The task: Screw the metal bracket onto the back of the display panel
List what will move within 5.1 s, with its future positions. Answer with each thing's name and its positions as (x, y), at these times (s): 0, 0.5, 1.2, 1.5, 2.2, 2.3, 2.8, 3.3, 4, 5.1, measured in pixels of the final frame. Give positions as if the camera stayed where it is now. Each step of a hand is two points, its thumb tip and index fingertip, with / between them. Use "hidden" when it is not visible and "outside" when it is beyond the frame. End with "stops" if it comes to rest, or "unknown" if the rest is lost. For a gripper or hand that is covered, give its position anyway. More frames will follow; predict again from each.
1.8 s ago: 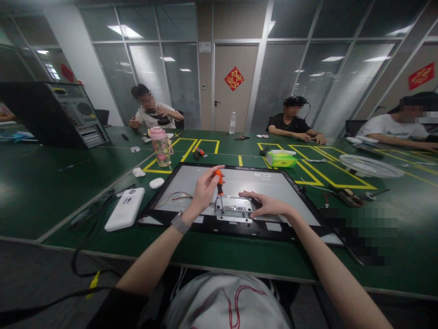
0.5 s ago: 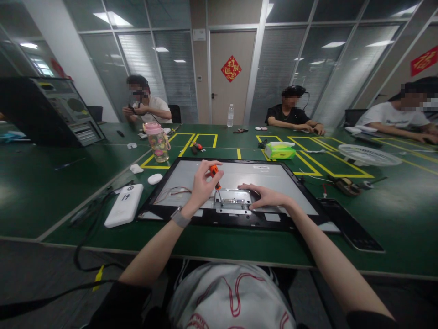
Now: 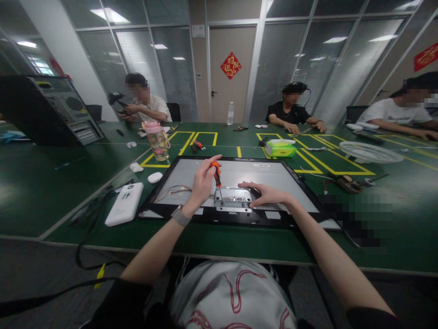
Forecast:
orange and black screwdriver: (218, 183) (218, 183) (216, 180) (207, 163) (213, 179) stops
left hand: (215, 167)/(221, 158) (216, 168)/(222, 160) (205, 162)/(205, 164) (203, 164)/(196, 162) (223, 197)/(225, 182) (221, 205)/(227, 184) (219, 198)/(227, 183) (219, 197)/(227, 182) (218, 203)/(227, 190) (225, 204)/(230, 190)

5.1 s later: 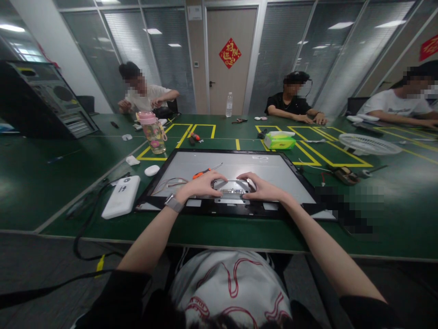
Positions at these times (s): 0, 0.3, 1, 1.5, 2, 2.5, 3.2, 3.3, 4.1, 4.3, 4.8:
orange and black screwdriver: (207, 171) (207, 171) (206, 171) (225, 173) (255, 165) (257, 169) (250, 173) (248, 174) (234, 175) (232, 174) (240, 178)
left hand: (222, 196)/(228, 182) (221, 196)/(228, 182) (203, 174)/(207, 171) (234, 178)/(233, 174) (228, 170)/(229, 163) (215, 174)/(219, 178) stops
right hand: (243, 197)/(238, 180) (241, 196)/(236, 181) (240, 193)/(234, 178) (236, 183)/(227, 177) (253, 173)/(258, 165) (262, 161)/(268, 150) (253, 167)/(259, 155) (251, 169)/(257, 155) (252, 162)/(244, 157) (246, 160)/(238, 155) (246, 162)/(245, 159)

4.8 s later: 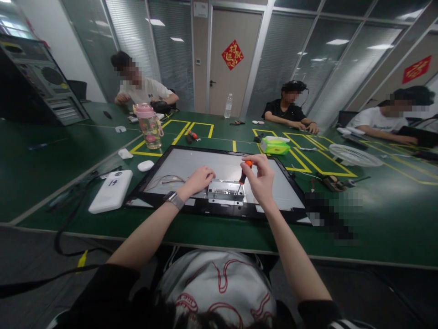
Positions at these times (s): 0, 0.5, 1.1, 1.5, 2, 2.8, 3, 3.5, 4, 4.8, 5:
right hand: (244, 164)/(243, 161) (256, 167)/(248, 165) (255, 167)/(250, 168) (258, 169)/(251, 166) (257, 167)/(252, 158) (259, 168)/(257, 165) (264, 167)/(256, 161) (265, 167)/(259, 161) (263, 168)/(257, 159) (264, 167)/(259, 162) (267, 167)/(260, 161)

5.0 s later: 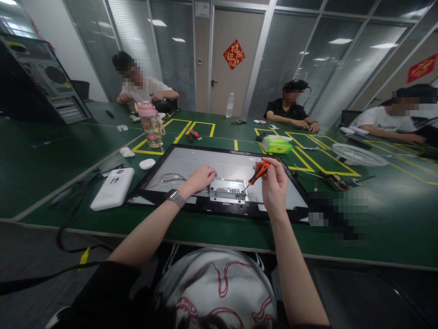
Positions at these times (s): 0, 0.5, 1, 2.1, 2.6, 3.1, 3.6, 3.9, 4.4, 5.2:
right hand: (270, 165)/(263, 159) (262, 168)/(259, 164) (268, 165)/(263, 154) (260, 169)/(263, 167) (263, 169)/(258, 163) (262, 169)/(259, 161) (261, 168)/(257, 161) (262, 168)/(257, 160) (264, 168)/(259, 163) (266, 167)/(258, 164)

